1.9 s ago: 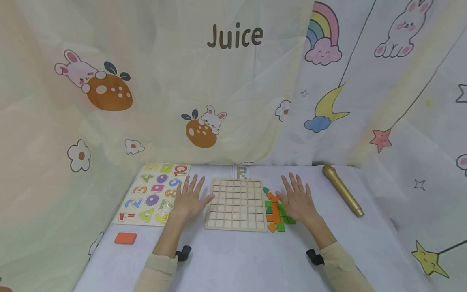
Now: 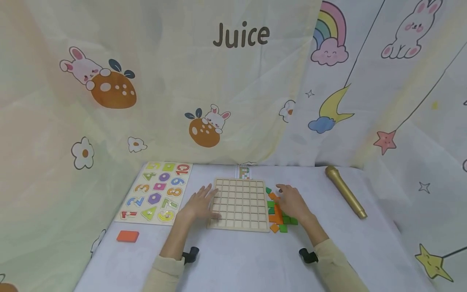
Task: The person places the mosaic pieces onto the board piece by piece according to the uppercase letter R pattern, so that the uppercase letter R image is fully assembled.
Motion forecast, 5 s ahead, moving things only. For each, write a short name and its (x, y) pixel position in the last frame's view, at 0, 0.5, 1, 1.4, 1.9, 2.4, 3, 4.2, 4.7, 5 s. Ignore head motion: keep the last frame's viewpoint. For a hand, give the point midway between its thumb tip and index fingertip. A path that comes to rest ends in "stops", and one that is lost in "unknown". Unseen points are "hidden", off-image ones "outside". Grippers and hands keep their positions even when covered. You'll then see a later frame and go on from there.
orange square mosaic tile: (277, 200) (277, 199) (277, 197) (272, 194) (256, 187) (241, 187) (234, 188) stops
left hand: (220, 204) (217, 213) (217, 213) (218, 214) stops
right hand: (278, 193) (278, 195) (280, 193) (276, 188) (260, 182) (245, 182) (237, 183) (238, 184) (251, 180) (262, 180)

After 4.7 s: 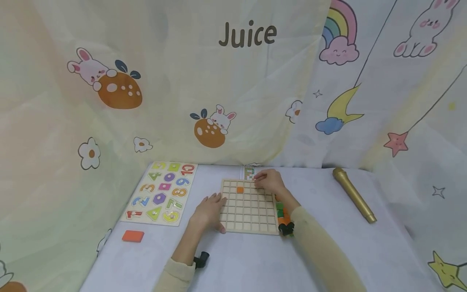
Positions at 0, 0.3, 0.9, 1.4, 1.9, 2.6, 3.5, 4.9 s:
light green square mosaic tile: (285, 204) (285, 204) (285, 204) (285, 204) (285, 204) (284, 201) (263, 191) (247, 190)
right hand: (257, 182) (267, 181) (282, 190) (289, 201) (287, 202) (287, 197) (266, 185) (249, 187)

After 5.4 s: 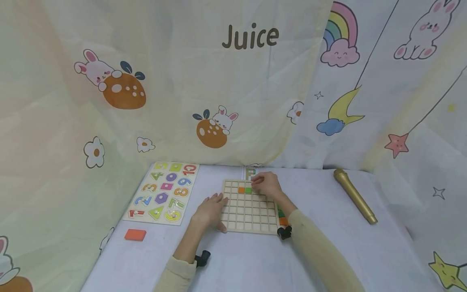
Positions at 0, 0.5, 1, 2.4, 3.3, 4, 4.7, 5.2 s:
orange square mosaic tile: (280, 198) (280, 198) (280, 198) (280, 196) (267, 191) (256, 191) stops
right hand: (254, 185) (266, 180) (276, 184) (283, 194) (270, 186) (259, 187) (259, 187) (269, 184)

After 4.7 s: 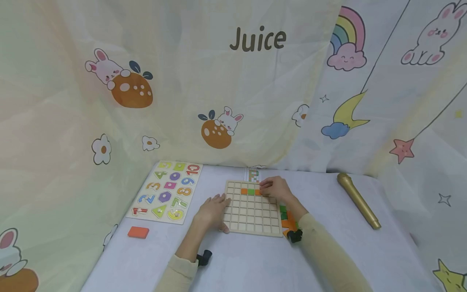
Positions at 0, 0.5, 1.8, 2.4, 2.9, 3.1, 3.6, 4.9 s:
dark green triangle mosaic tile: hidden hidden (282, 196) (283, 192) (275, 190) (271, 191) (265, 193) (265, 193)
right hand: (262, 189) (273, 186) (284, 196) (286, 189) (278, 186) (274, 186) (267, 188) (271, 190)

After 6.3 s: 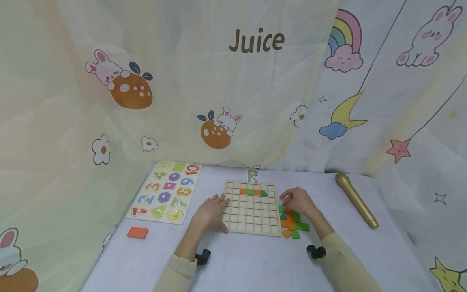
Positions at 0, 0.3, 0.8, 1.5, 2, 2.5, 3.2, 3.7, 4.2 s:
light green square mosaic tile: (282, 208) (282, 207) (273, 202) (255, 195) (247, 197) (243, 197) stops
right hand: (283, 205) (283, 203) (275, 196) (258, 190) (250, 192) (245, 193) (245, 195) (254, 193) (272, 191)

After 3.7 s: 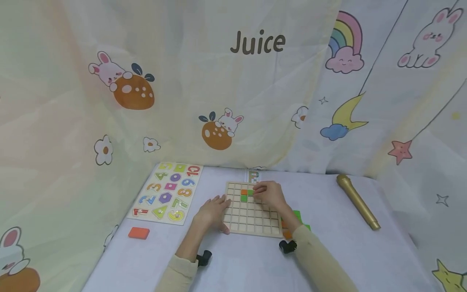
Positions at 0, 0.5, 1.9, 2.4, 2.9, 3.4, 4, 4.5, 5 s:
orange square mosaic tile: (290, 215) (290, 215) (290, 214) (278, 205) (266, 204) (255, 203) (244, 204) stops
right hand: (255, 193) (273, 192) (292, 213) (283, 200) (270, 200) (259, 199) (248, 200) stops

